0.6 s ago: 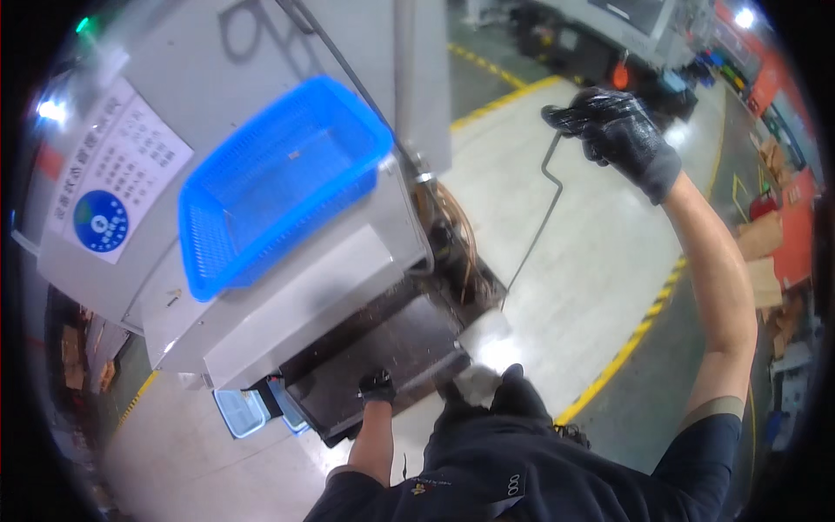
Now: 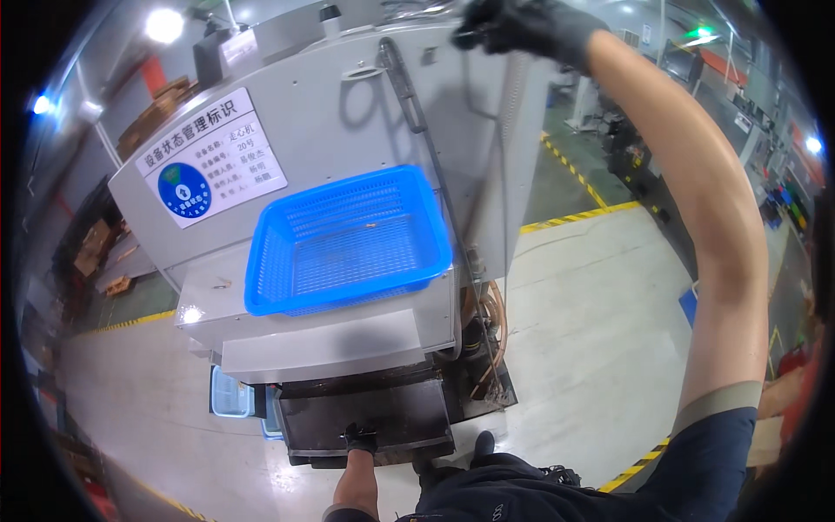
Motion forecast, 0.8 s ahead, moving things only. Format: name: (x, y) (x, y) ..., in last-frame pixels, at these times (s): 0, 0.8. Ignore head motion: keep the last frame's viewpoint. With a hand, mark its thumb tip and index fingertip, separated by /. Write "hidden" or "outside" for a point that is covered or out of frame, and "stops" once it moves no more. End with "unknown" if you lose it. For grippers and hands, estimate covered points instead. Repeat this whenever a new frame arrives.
dark metal cover panel: (365, 415) (346, 432)
right hand: (489, 38)/(481, 39) (564, 244)/(560, 230)

